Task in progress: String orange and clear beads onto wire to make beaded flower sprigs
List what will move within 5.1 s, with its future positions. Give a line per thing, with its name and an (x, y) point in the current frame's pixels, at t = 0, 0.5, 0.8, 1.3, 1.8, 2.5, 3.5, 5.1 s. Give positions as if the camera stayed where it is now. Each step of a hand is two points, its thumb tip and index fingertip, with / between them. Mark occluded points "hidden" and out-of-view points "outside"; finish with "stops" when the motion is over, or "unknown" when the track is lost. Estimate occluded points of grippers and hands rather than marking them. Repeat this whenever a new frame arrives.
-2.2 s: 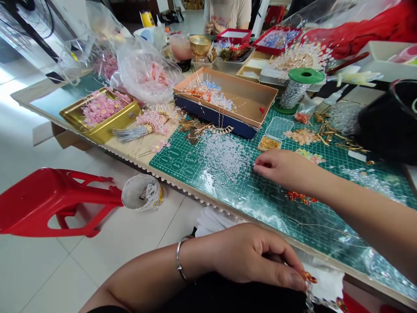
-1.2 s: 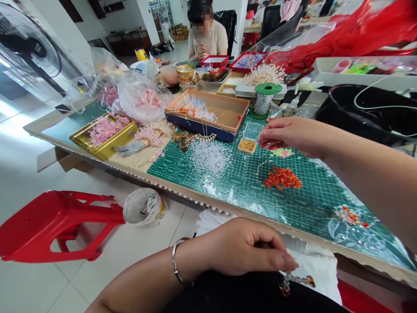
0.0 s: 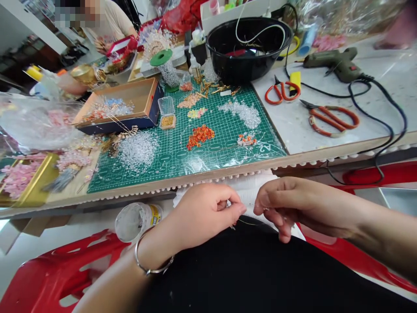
orange and clear beaded wire sprig: (232, 213) (240, 202) (244, 196) (234, 204) (236, 210) (233, 208) (239, 189) hidden
left hand: (246, 208)/(239, 220) (239, 183)/(238, 175) (250, 195)/(247, 199) (242, 194)/(241, 201) (249, 193)/(249, 208) (245, 198)/(242, 198) (233, 188)/(236, 197) (246, 206)/(239, 190)
right hand: (257, 204)/(258, 216) (255, 192)/(259, 199) (250, 190)/(254, 199) (253, 192)/(251, 195) (255, 184)/(255, 191) (251, 190)/(259, 199) (250, 190)/(250, 195) unknown

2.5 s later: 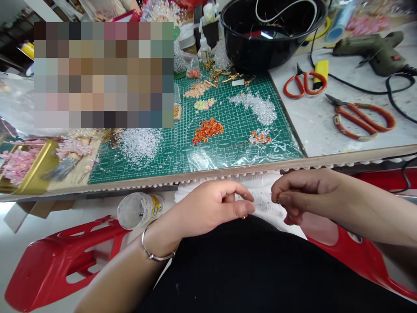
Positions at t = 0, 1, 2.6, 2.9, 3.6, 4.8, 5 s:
orange and clear beaded wire sprig: (244, 215) (251, 194) hidden (250, 207) (261, 187) (259, 214) (258, 218)
left hand: (261, 207)/(254, 204) (246, 193)/(247, 203) (260, 215)/(250, 195) (252, 207)/(243, 207) (248, 183)/(246, 190) (265, 203)/(261, 213) (262, 208)/(259, 218)
right hand: (267, 198)/(274, 207) (264, 197)/(263, 201) unknown

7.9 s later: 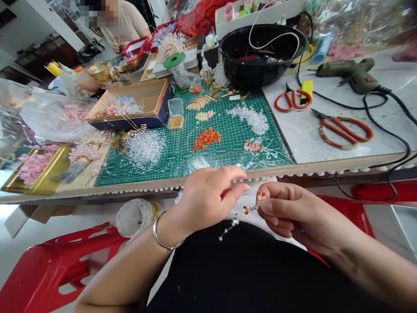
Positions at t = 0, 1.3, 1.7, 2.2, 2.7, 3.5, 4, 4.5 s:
orange and clear beaded wire sprig: (253, 207) (252, 219) (242, 231) (249, 203) (255, 195) (256, 204) (254, 206) (250, 193)
left hand: (245, 186)/(243, 179) (251, 195)/(246, 187) (253, 190)/(247, 199) (249, 191)/(244, 196) (248, 207)/(254, 211) (234, 199)/(252, 212) (262, 216)/(248, 205) (250, 194)/(257, 191)
right hand: (257, 207)/(265, 210) (255, 219)/(263, 222) (250, 214)/(267, 220) (251, 205)/(260, 211) (257, 198)/(269, 213) (261, 205)/(268, 216) (265, 204)/(264, 209) (262, 193)/(259, 203)

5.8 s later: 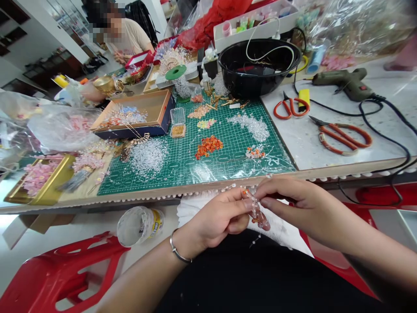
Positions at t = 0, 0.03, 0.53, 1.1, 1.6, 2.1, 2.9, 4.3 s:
orange and clear beaded wire sprig: (253, 205) (253, 205) (254, 195) (256, 196) (254, 203) (256, 203) (259, 209) (253, 196)
left hand: (260, 201)/(255, 207) (260, 201)/(256, 207) (256, 193)/(248, 198) (257, 192)/(255, 199) (255, 194)/(253, 201) (261, 195)/(257, 202) (260, 202)/(257, 204) (256, 197)/(247, 204)
right hand: (259, 200)/(252, 205) (259, 199)/(252, 205) (261, 196)/(260, 204) (250, 213)/(253, 236) (241, 223)/(250, 243) (270, 238)/(263, 206) (263, 213)/(261, 206) (253, 208)/(243, 207)

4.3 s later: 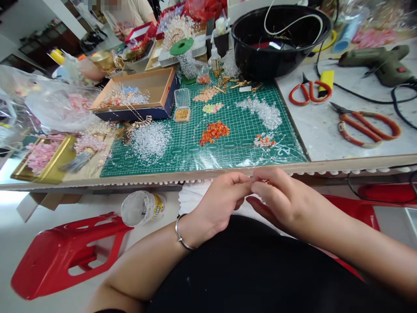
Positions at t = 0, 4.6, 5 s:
orange and clear beaded wire sprig: (262, 184) (265, 138) (265, 138)
left hand: (267, 185)/(255, 193) (182, 112)/(184, 119) (187, 112)/(185, 108)
right hand: (260, 197)/(250, 195) (237, 164)/(247, 177) (237, 162)/(246, 175)

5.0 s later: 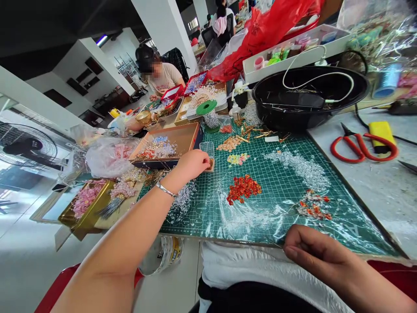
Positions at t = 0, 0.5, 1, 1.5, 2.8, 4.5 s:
thin gold wire: (279, 246) (319, 281) outside outside outside outside
left hand: (213, 164)/(211, 159) (266, 214)/(260, 224) outside outside outside/(308, 278) (336, 278)/(336, 291)
right hand: (283, 246)/(297, 264) (322, 283)/outside unknown

